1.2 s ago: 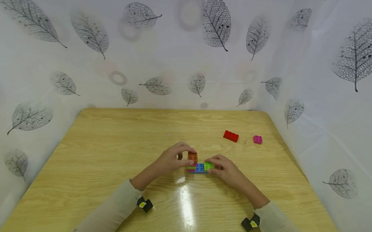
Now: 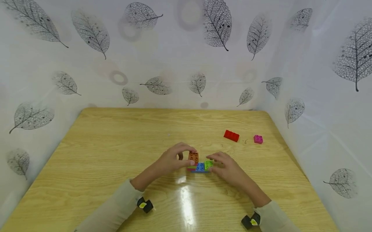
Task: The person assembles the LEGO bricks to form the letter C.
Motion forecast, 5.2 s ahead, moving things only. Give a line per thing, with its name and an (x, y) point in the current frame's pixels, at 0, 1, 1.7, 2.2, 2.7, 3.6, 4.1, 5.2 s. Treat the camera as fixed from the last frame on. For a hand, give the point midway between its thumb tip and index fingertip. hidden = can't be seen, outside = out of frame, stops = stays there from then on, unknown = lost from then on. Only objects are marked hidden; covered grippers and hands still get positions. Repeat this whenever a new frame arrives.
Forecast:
long red brick: (231, 135) (231, 135) (231, 135) (231, 135) (231, 135) (232, 135) (232, 135) (223, 136)
right hand: (207, 163) (196, 158) (195, 158) (197, 158) (213, 146) (230, 133) (232, 134) (223, 137)

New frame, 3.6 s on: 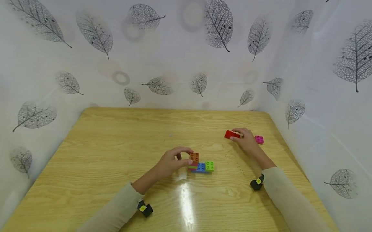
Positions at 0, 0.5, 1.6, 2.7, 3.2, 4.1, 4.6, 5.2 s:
long red brick: (232, 135) (233, 135) (224, 136) (208, 152) (205, 154) stops
right hand: (231, 134) (232, 135) (224, 137) (208, 156) (206, 158) stops

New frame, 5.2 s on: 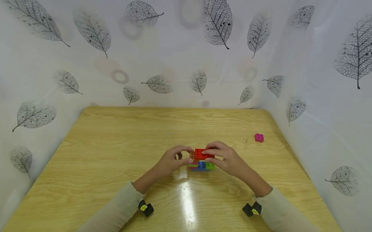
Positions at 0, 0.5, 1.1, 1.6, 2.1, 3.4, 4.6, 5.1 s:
small magenta square brick: (259, 137) (259, 137) (259, 137) (259, 137) hidden (258, 137) (236, 139) (221, 153)
left hand: (193, 156) (194, 156) (196, 155) (200, 158) stops
right hand: (205, 158) (205, 157) (209, 154) (231, 139) (252, 134) (258, 138) (237, 142) (222, 158)

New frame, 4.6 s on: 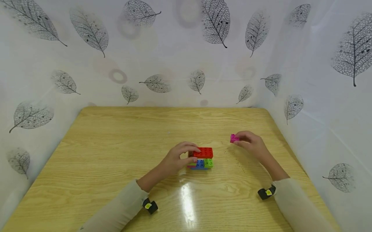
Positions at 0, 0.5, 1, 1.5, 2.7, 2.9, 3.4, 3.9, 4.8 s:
small magenta square brick: (234, 138) (220, 151) (214, 154) stops
right hand: (235, 141) (221, 156) (215, 160) (214, 160) (211, 160) (211, 160) (211, 159) (211, 159) (213, 157)

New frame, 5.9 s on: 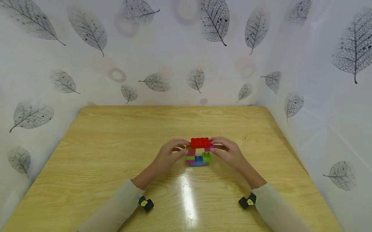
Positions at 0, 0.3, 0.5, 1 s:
orange-brown square brick: (191, 150) (190, 142) (188, 139) (183, 137)
long red brick: (200, 142) (198, 135) (196, 133) (190, 132)
small magenta square brick: (209, 148) (206, 141) (203, 138) (198, 137)
blue, green and magenta brick assembly: (198, 160) (197, 157) (195, 156) (190, 154)
left hand: (189, 149) (187, 141) (185, 137) (180, 135)
right hand: (211, 148) (207, 140) (205, 137) (199, 135)

